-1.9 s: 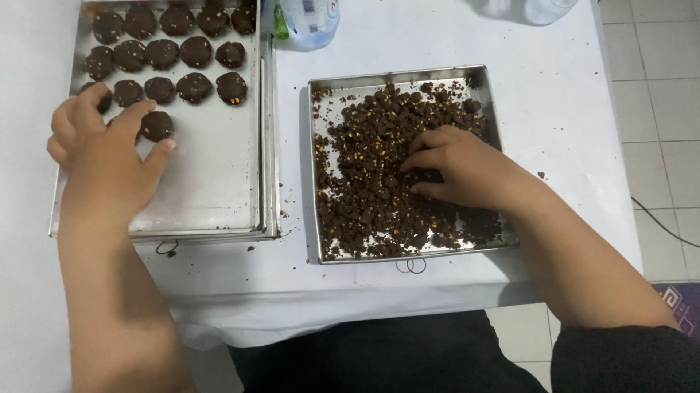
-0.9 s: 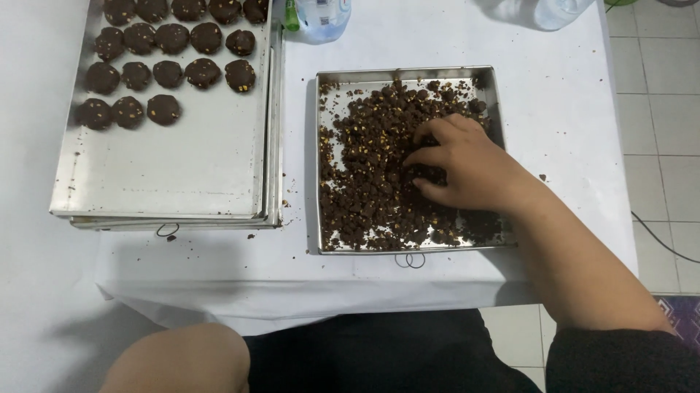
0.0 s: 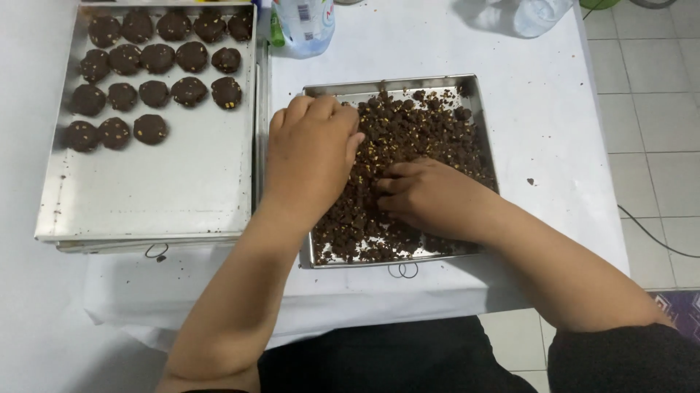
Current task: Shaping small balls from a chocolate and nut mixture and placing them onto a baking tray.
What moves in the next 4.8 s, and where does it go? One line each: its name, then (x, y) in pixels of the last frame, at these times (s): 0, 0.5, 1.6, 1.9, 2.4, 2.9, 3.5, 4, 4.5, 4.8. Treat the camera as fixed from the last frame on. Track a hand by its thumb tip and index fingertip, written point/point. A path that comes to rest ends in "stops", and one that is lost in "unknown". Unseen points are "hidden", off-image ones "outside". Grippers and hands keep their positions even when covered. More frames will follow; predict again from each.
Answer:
left hand: (360, 136)/(352, 123) (372, 138)/(359, 123) (375, 131)/(360, 122) stops
right hand: (396, 217)/(385, 204) (427, 239)/(395, 155) (421, 177)/(403, 146) (401, 178)/(404, 156) (414, 196)/(398, 150) (428, 151)/(420, 142) (425, 130)/(421, 133) (415, 142)/(435, 150) (415, 189)/(400, 175) (427, 185)/(405, 176)

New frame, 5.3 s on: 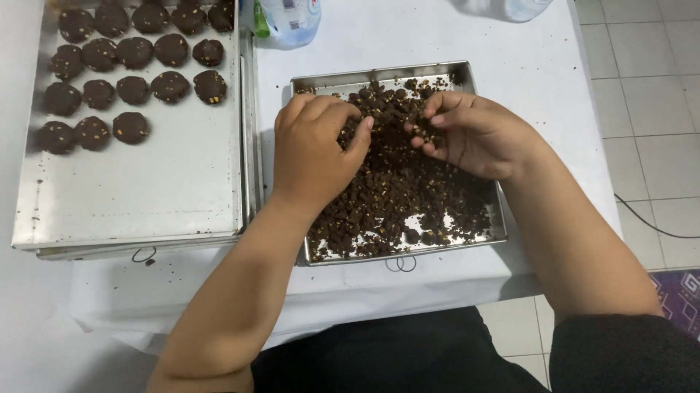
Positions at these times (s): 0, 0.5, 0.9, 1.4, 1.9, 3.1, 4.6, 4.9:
chocolate nut dough ball: (429, 130) (433, 136) (430, 140) (444, 133) (448, 133) hidden hidden hidden
right hand: (431, 120)/(429, 114) (428, 102)/(424, 117) (436, 124)/(431, 122) (449, 105)/(457, 121) (454, 87)/(434, 119) (478, 69)/(485, 129) (448, 102)/(438, 115) (473, 70)/(473, 128)

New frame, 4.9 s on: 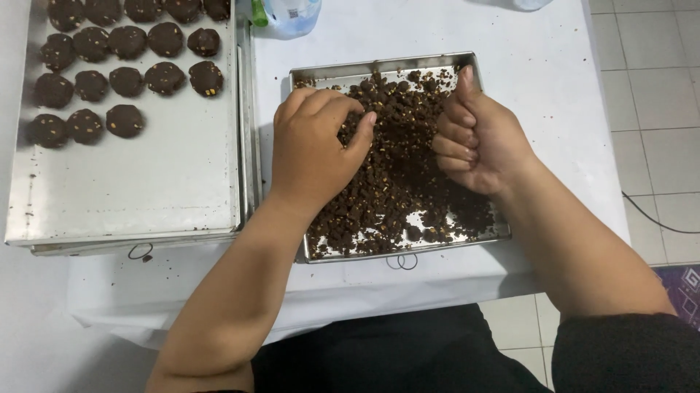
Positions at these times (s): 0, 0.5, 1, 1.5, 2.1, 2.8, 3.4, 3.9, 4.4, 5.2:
chocolate nut dough ball: hidden (463, 112) (455, 124) (458, 127) (462, 130) (455, 122) (457, 100) (459, 115) (438, 115) (454, 111)
left hand: (371, 119)/(359, 112) (372, 118)/(360, 112) (371, 117)/(359, 110) (419, 174)/(416, 144) (413, 170)/(408, 147) (409, 161)/(402, 144) (396, 141)/(385, 131) (394, 138)/(383, 132) stops
right hand: (477, 65)/(477, 124) (482, 61)/(468, 100) (471, 70)/(464, 115) (481, 67)/(436, 86) (493, 69)/(454, 92) (490, 69)/(465, 109) (479, 54)/(440, 91) (473, 71)/(459, 108) (470, 78)/(453, 117) (469, 84)/(459, 98)

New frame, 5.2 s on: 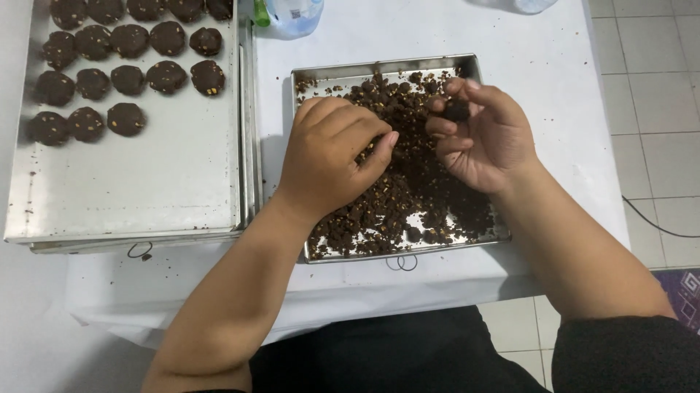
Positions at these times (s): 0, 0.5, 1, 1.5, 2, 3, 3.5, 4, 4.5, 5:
chocolate nut dough ball: (456, 110) (446, 115) (452, 138) (458, 122) (465, 106) (422, 130) (386, 189) (389, 192) (388, 185) (384, 181)
left hand: (393, 137)/(382, 136) (391, 135)/(380, 133) (387, 129)/(376, 129) (374, 115)/(367, 98) (390, 133)/(381, 111) (315, 88)/(386, 95) (383, 118)/(426, 122) (388, 123)/(426, 121) (374, 115)/(434, 106) (393, 127)/(419, 110)
right hand: (472, 83)/(461, 98) (469, 83)/(440, 105) (446, 93)/(445, 129) (468, 64)/(467, 114) (474, 66)/(446, 104) (417, 146)/(428, 116) (386, 204)/(398, 100) (385, 200)/(429, 67) (385, 200)/(446, 62) (384, 191)/(444, 64)

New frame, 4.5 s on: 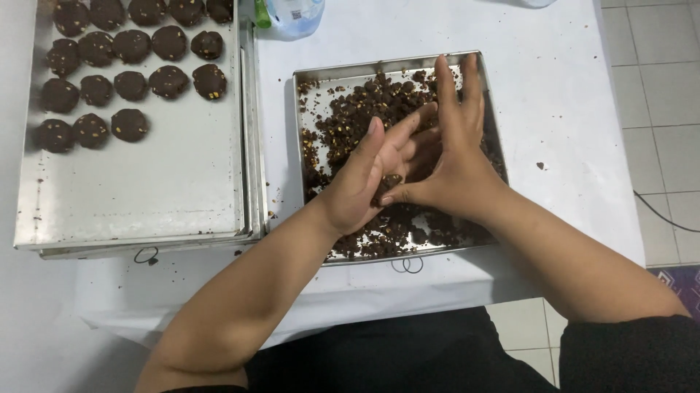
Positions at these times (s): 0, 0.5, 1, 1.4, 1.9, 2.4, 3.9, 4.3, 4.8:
chocolate nut dough ball: (387, 189) (383, 185) (379, 181) (380, 182) (376, 177) (376, 177) (378, 186) (376, 184) (397, 161)
left hand: (370, 119)/(433, 108) (391, 131)/(419, 111) (343, 110)/(418, 102) (344, 108)/(422, 99) (332, 106)/(413, 96) (319, 113)/(401, 91) (345, 109)/(424, 119) (329, 105)/(415, 104) (394, 130)/(403, 111)
right hand: (385, 203)/(445, 64) (384, 194)/(443, 64) (385, 195)/(457, 59) (382, 194)/(451, 66) (385, 202)/(388, 189) (378, 203)/(383, 181) (381, 219)/(376, 187) (389, 200)/(385, 171) (408, 168)/(416, 162)

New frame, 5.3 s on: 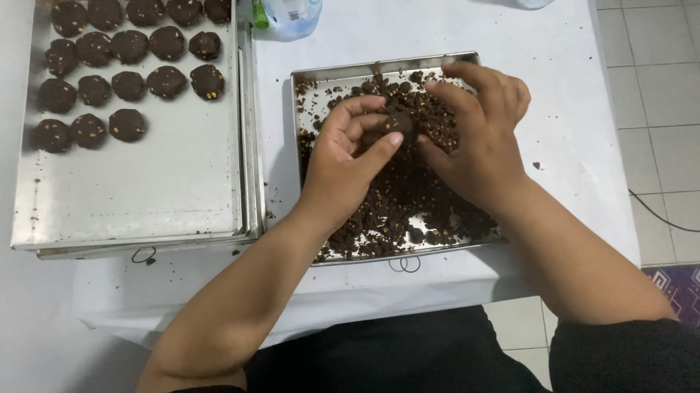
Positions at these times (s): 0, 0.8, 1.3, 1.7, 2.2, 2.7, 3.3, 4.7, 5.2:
chocolate nut dough ball: (398, 127) (162, 123) (166, 123) stops
chocolate nut dough ball: hidden hidden hidden (430, 125) (438, 138) (435, 129) (451, 130) (470, 122) (443, 107)
left hand: (394, 142)/(383, 106) (155, 127)/(147, 109) (278, 110)/(254, 74) (380, 112)/(381, 83) (383, 110)/(380, 78) (388, 113)/(379, 79) (391, 114)/(379, 79) (389, 117)/(379, 88) (390, 116)/(382, 88)
right hand: (421, 140)/(433, 93) (412, 181)/(400, 145) (436, 173)/(414, 157) (427, 121)/(414, 112) (434, 123)/(421, 123) (441, 130)/(434, 117) (445, 112)/(433, 106) (478, 59)/(479, 106) (462, 72)/(437, 93)

